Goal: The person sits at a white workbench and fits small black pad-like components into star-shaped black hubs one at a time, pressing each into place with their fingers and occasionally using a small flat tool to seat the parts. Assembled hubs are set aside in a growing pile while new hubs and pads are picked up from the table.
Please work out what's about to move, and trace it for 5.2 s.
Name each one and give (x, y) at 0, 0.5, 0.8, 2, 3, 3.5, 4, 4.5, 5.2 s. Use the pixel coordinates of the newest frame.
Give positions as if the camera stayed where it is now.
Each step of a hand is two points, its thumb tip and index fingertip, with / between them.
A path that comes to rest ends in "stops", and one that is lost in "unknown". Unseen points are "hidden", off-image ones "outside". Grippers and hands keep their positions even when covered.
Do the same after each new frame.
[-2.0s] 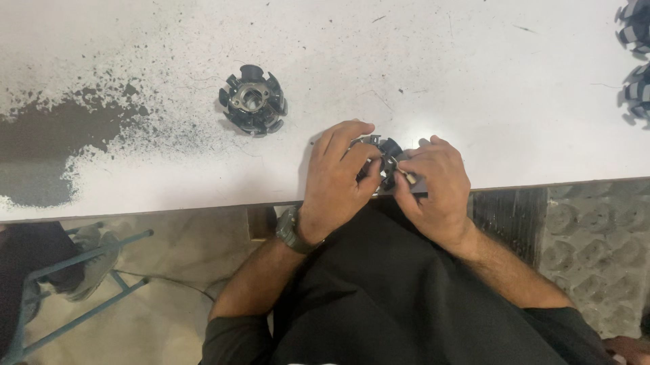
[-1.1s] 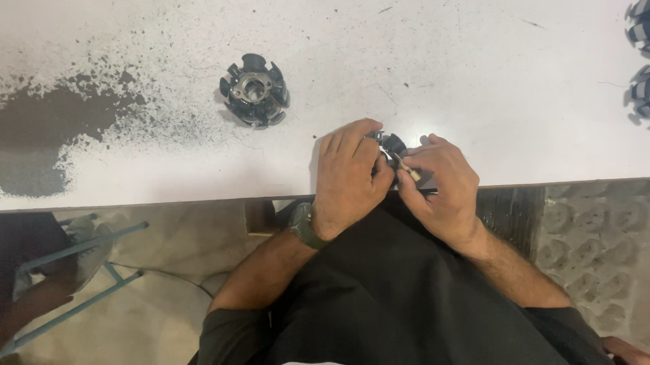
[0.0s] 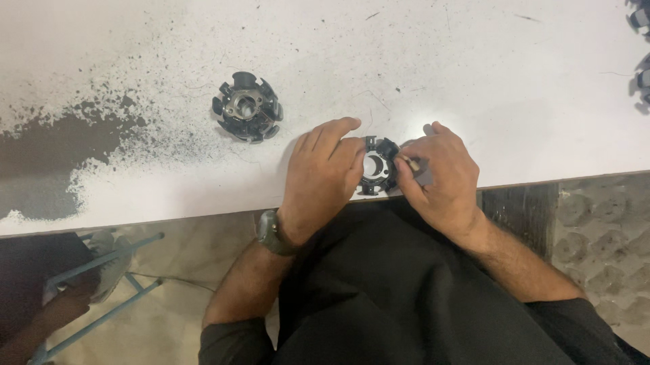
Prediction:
black star-shaped hub: (374, 166) (375, 168) (375, 167) (378, 171) (447, 127) (491, 92) stops
black star-shaped hub: (245, 105) (245, 105) (245, 105) (245, 105) (245, 105) (311, 131) (374, 164) stops
small blade with taped handle: (410, 162) (412, 162) (412, 163) (400, 178) (477, 132) (547, 125) (411, 169) (411, 165) (404, 178)
left hand: (361, 156)/(360, 146) (366, 157)/(365, 147) (367, 156)/(368, 147) (363, 172)/(361, 163) (284, 147)/(197, 88) (346, 155)/(298, 80) (382, 172)/(370, 162) (383, 180)/(385, 160) (372, 165)/(368, 161)
right hand: (400, 158)/(408, 150) (400, 159)/(406, 150) (399, 159)/(408, 149) (398, 177)/(402, 170) (462, 129)/(472, 124) (534, 139)/(566, 131) (404, 168)/(408, 159) (402, 164)/(411, 155) (393, 174)/(399, 163)

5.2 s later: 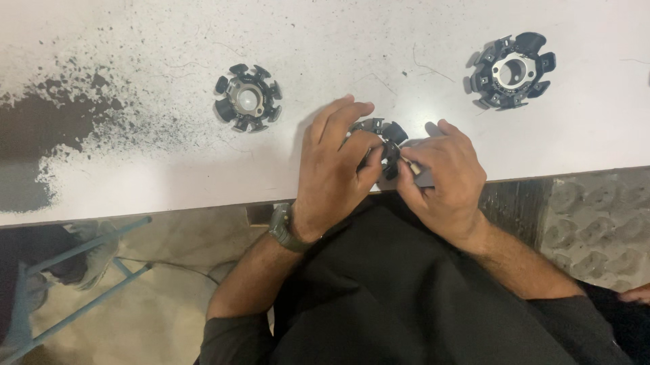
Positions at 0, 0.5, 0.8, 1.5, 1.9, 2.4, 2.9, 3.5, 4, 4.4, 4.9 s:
black star-shaped hub: (378, 148) (380, 149) (379, 148) (374, 150) (374, 150) (374, 152) (383, 154) (383, 155) (428, 133) (481, 100) (483, 103)
black star-shaped hub: (247, 98) (247, 98) (247, 98) (247, 98) (247, 98) (247, 98) (247, 98) (247, 98) (247, 98) (317, 123) (393, 166)
small blade with taped handle: (411, 165) (409, 164) (410, 164) (416, 150) (415, 150) (412, 149) (402, 165) (398, 164) (452, 140) (507, 101) (434, 150)
left hand: (378, 151)/(374, 146) (379, 148)/(373, 145) (375, 145)/(373, 140) (372, 147)/(367, 123) (368, 142)/(368, 129) (366, 160)/(376, 140) (368, 150)/(367, 135) (368, 162)/(366, 150) (283, 122)/(233, 88) (339, 147)/(302, 68) (399, 206)/(413, 120)
right hand: (400, 161)/(407, 150) (400, 161)/(406, 150) (401, 160)/(406, 150) (407, 146)/(415, 137) (401, 147)/(410, 135) (399, 146)/(407, 135) (394, 162)/(399, 153) (391, 162)/(398, 152) (438, 133)/(447, 127) (503, 111)/(515, 109) (428, 151)/(441, 142)

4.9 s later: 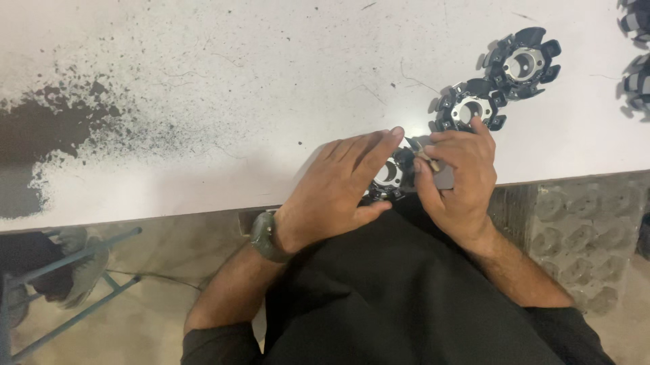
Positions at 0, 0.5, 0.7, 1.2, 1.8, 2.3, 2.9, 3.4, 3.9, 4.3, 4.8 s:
small blade with taped handle: (425, 156) (416, 164) (415, 179) (412, 179) (412, 184) (414, 185) (420, 171) (422, 172) (408, 179) (402, 180) (431, 181)
left hand: (392, 210)/(404, 127) (385, 166)/(380, 153) (383, 170)/(383, 157) (384, 176)/(381, 165) (383, 167)/(378, 159) (382, 164)/(377, 156) (379, 157)/(379, 150) (379, 159)/(381, 148) (372, 162)/(373, 154) (371, 169)/(369, 157) (355, 139)/(350, 123)
right hand: (419, 158)/(430, 149) (408, 160)/(416, 150) (407, 178)/(416, 170) (405, 176)/(409, 167) (404, 179)/(410, 172) (408, 183)/(411, 174) (408, 166)/(416, 157) (410, 167)/(418, 158) (398, 178)/(404, 170) (395, 178)/(400, 172) (421, 178)/(432, 173)

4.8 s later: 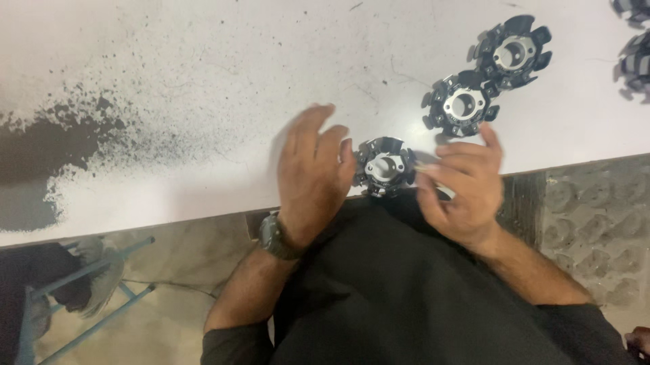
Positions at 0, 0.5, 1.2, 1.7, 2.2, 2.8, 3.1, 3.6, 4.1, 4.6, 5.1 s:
black star-shaped hub: (513, 53) (513, 53) (513, 53) (513, 53) (513, 53) (528, 28) (535, 15) outside outside hidden hidden
black star-shaped hub: (384, 166) (446, 123) (517, 27) outside outside outside outside outside outside outside hidden
small blade with taped handle: (429, 174) (533, 130) (533, 130) (533, 130) (533, 130) (533, 130) (533, 130) (533, 130) (510, 137) (489, 143) (398, 132)
pile of stacked black hubs: (635, 43) (635, 43) (635, 43) (635, 43) (635, 43) (635, 43) (635, 43) (635, 43) (635, 43) outside outside
left hand: (351, 137)/(344, 122) (464, 165)/(466, 83) (504, 80)/outside (565, 47)/outside unknown
right hand: (420, 172)/(429, 167) (541, 117)/(564, 100) (548, 80)/(581, 54) (627, 110)/(636, 109) outside (632, 88)/outside (635, 84)/outside outside outside (617, 27)/outside outside

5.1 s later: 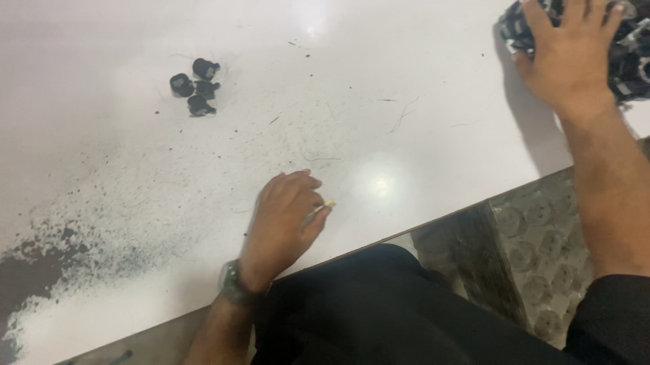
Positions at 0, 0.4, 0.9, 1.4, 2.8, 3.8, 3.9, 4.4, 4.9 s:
small blade with taped handle: (324, 207) (94, 289) outside (276, 219) (332, 200) (335, 195) (336, 197) (310, 214) (332, 213)
small black bobbin: (200, 106) (200, 106) (200, 106) (200, 106) hidden (247, 245) (273, 245) (302, 235) (316, 229)
small black bobbin: (205, 69) (205, 69) (205, 69) (205, 69) (261, 190) (256, 196) stops
small black bobbin: (206, 89) (206, 89) (206, 89) (206, 89) (206, 89) (206, 89) (262, 215) (292, 195) (292, 195)
left hand: (321, 213)/(314, 208) (105, 286)/(93, 296) outside (241, 194)/(231, 172) (285, 212)/(275, 172) (254, 253)/(252, 232) (279, 253)/(271, 231) (301, 246)/(293, 221) (310, 243)/(312, 239)
right hand: (524, 55)/(532, 5) (406, 106)/(422, 60) outside/(148, 336) (297, 216)/(287, 197) (346, 205)/(345, 194) (355, 204)/(342, 203) (356, 207)/(340, 207) (317, 248)/(309, 223) (328, 239)/(333, 224)

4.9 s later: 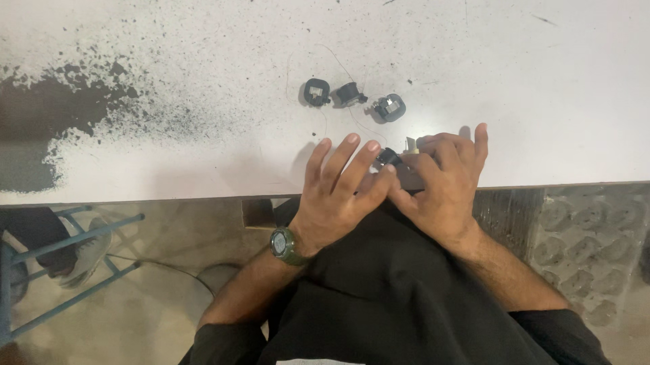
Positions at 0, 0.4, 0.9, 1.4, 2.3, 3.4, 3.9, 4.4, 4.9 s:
small blade with taped handle: (411, 147) (414, 147) (402, 187) (398, 190) (388, 182) (403, 148) (399, 150) (416, 174) (403, 202)
small black bobbin: (387, 159) (387, 159) (385, 162) (384, 163) (381, 163) (387, 169) (387, 172) (392, 169) (394, 174)
left hand: (378, 172)/(386, 168) (375, 176)/(374, 169) (374, 175)/(375, 167) (379, 178)/(378, 172) (369, 175)/(370, 169) (368, 178)/(366, 172) (376, 176)/(372, 170) (374, 179)/(367, 178) (379, 182)/(372, 181)
right hand: (391, 174)/(405, 160) (401, 177)/(410, 163) (396, 186)/(401, 178) (391, 189)/(396, 182) (389, 185)/(392, 187) (383, 183)/(395, 163) (384, 188)/(391, 163) (398, 192)/(404, 179) (397, 200)/(404, 194)

